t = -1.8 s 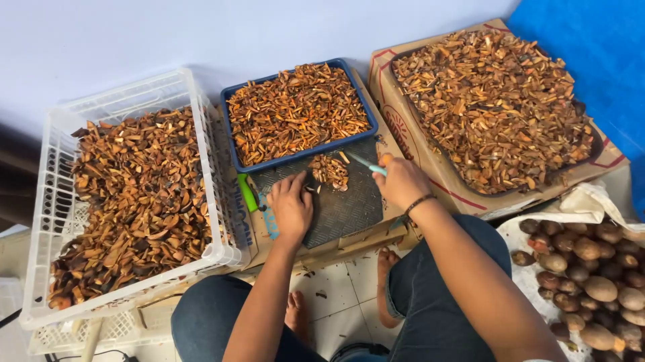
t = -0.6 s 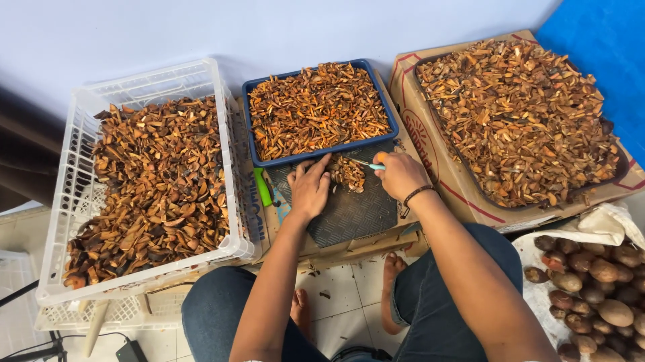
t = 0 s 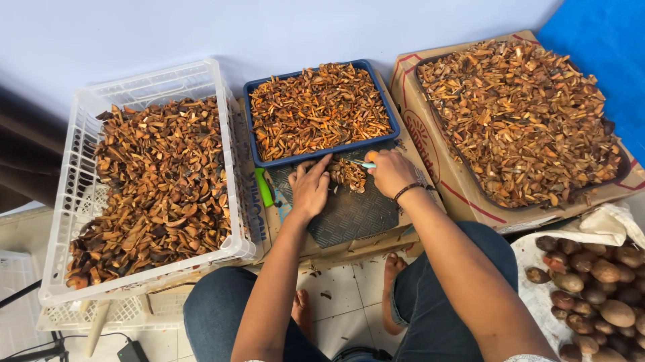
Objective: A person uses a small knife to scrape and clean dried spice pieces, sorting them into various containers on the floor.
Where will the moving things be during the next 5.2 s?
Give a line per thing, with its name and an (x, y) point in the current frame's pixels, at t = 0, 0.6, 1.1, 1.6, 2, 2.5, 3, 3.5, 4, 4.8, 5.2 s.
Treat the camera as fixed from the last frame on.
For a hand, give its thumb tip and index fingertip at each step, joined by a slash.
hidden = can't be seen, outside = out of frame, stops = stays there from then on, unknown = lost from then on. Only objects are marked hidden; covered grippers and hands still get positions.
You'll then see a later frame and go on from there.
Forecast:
light blue paring knife: (367, 165) (382, 162) (380, 163) (382, 161) (391, 166) (391, 166) (391, 166) (391, 166) (391, 166) (380, 161) (378, 161)
brown dried spice piece: hidden hidden hidden hidden hidden hidden (529, 158) (418, 163) (324, 184) (327, 183) hidden
left hand: (325, 175)/(329, 156) (322, 172)/(327, 157) (327, 172)/(332, 157) (329, 173)/(328, 160) (330, 173)/(329, 162) (332, 172)/(331, 163) (333, 171)/(330, 164) (327, 172)/(328, 157) (315, 195)/(318, 187) (336, 197)/(330, 190) (336, 185)/(331, 185)
right hand: (371, 169)/(370, 163) (388, 167)/(388, 163) (388, 168)/(388, 164) (392, 162)/(391, 158) (425, 156)/(419, 151) (536, 175)/(523, 164) (536, 170)/(530, 160) (424, 168)/(419, 158) (332, 196)/(332, 195) (389, 172)/(393, 162) (386, 172)/(388, 162)

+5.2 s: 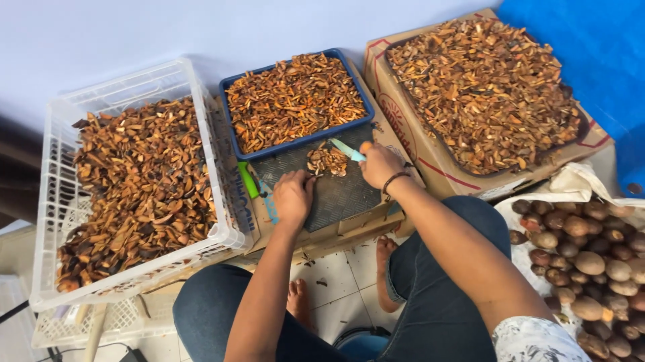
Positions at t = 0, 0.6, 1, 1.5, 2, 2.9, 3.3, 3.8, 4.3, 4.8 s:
light blue paring knife: (354, 154) (372, 164) (372, 164) (372, 164) (372, 164) (372, 164) (372, 164) (372, 164) (372, 164) (359, 161)
brown dried spice piece: hidden hidden hidden hidden hidden hidden (527, 130) (524, 124) (495, 124) (318, 162)
left hand: (314, 180)/(309, 181) (313, 173)/(312, 168) (311, 174)/(305, 167) (312, 175)/(305, 168) (312, 175)/(305, 168) (311, 174)/(304, 167) (312, 173)/(305, 166) (310, 173)/(302, 166) (308, 172)/(300, 162) (319, 172)/(324, 165)
right hand: (361, 163)/(363, 154) (444, 129)/(443, 127) (564, 118)/(563, 110) (537, 131)/(548, 125) (538, 126)/(545, 129) (528, 139)/(528, 134) (530, 136)/(532, 132) (527, 130)/(523, 121) (497, 127)/(495, 122) (324, 172)/(325, 166)

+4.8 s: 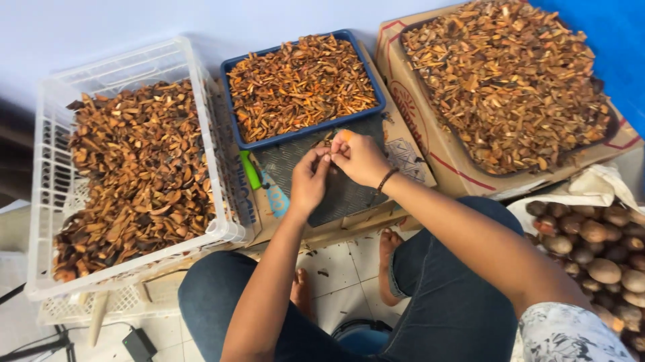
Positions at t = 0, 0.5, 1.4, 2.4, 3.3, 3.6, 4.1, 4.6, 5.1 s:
light blue paring knife: (371, 149) (358, 145) (344, 170) (345, 162) (332, 174) (330, 175) stops
brown dried spice piece: (328, 149) (315, 164) (310, 166) (310, 168) (310, 167) hidden hidden hidden hidden
left hand: (328, 159)/(334, 152) (316, 168)/(318, 164) (311, 175)/(308, 168) stops
right hand: (334, 159)/(335, 153) (360, 153)/(364, 137) (356, 180)/(355, 169) (350, 168)/(361, 179) (338, 181)/(345, 185) (339, 183)/(346, 186) (336, 183)/(339, 176) (336, 182)/(342, 181) (337, 185)/(342, 182)

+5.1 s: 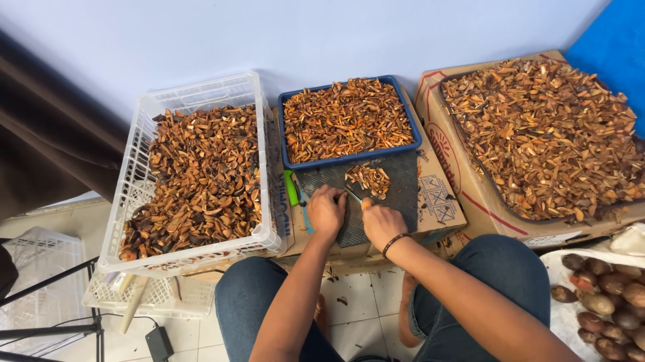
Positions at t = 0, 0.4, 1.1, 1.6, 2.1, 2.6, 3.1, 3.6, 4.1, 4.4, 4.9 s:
light blue paring knife: (359, 200) (355, 196) (402, 181) (410, 192) stops
brown dried spice piece: hidden hidden hidden hidden hidden hidden hidden (521, 103) (536, 98) (542, 97) (503, 104)
left hand: (347, 196)/(344, 195) (344, 195)/(342, 195) (338, 187)/(345, 182) (346, 191)/(347, 191) (351, 190)/(344, 191) (352, 187)/(345, 193) (351, 188)/(345, 191) (350, 188)/(347, 189) (351, 189)/(348, 189) (351, 189)/(348, 189) (345, 182)/(342, 172)
right hand: (368, 212)/(373, 210) (366, 207)/(368, 201) (406, 191)/(416, 179) (407, 174)/(420, 168) (488, 110)/(489, 111) (495, 108)/(498, 111) (503, 106)/(506, 103) (524, 105)/(522, 104) (543, 100)/(537, 97) (552, 104)/(546, 96) (506, 113)/(504, 93)

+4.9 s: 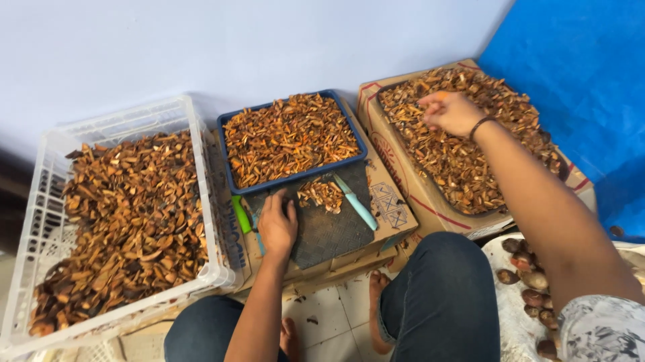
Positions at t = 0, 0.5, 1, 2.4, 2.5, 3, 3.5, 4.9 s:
light blue paring knife: (355, 202) (351, 203) (348, 203) (309, 218) (308, 219) (304, 219) (301, 218) (313, 224)
brown dried spice piece: (423, 113) (297, 195) (291, 207) (290, 212) stops
left hand: (291, 204)/(286, 194) (294, 198)/(298, 194) (290, 212)/(288, 206) (292, 215)/(287, 211) stops
right hand: (428, 121)/(423, 103) (301, 200)/(293, 183) (339, 189)/(338, 185) (313, 223)/(325, 233) (314, 222)/(325, 233) (311, 228)/(319, 230) (313, 225)/(315, 219) (322, 230)/(329, 236)

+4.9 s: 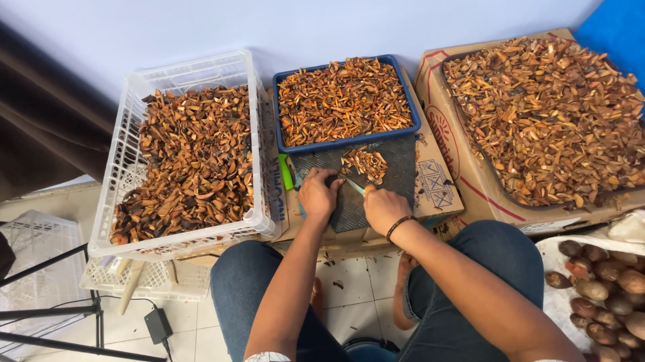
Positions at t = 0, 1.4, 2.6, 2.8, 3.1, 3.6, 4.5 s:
light blue paring knife: (361, 190) (351, 184) (357, 171) (359, 171) (362, 176) (358, 183) (357, 183)
left hand: (341, 183)/(337, 175) (338, 183)/(334, 180) (349, 187)/(347, 181) (352, 183)/(348, 181) (340, 174)/(338, 173) (328, 181)/(330, 171) (341, 178)/(337, 172)
right hand: (369, 198)/(375, 205) (361, 193)/(366, 190) (363, 174)/(371, 185) (365, 175)/(374, 186) (366, 179)/(375, 191) (363, 187)/(373, 199) (362, 188)/(372, 202)

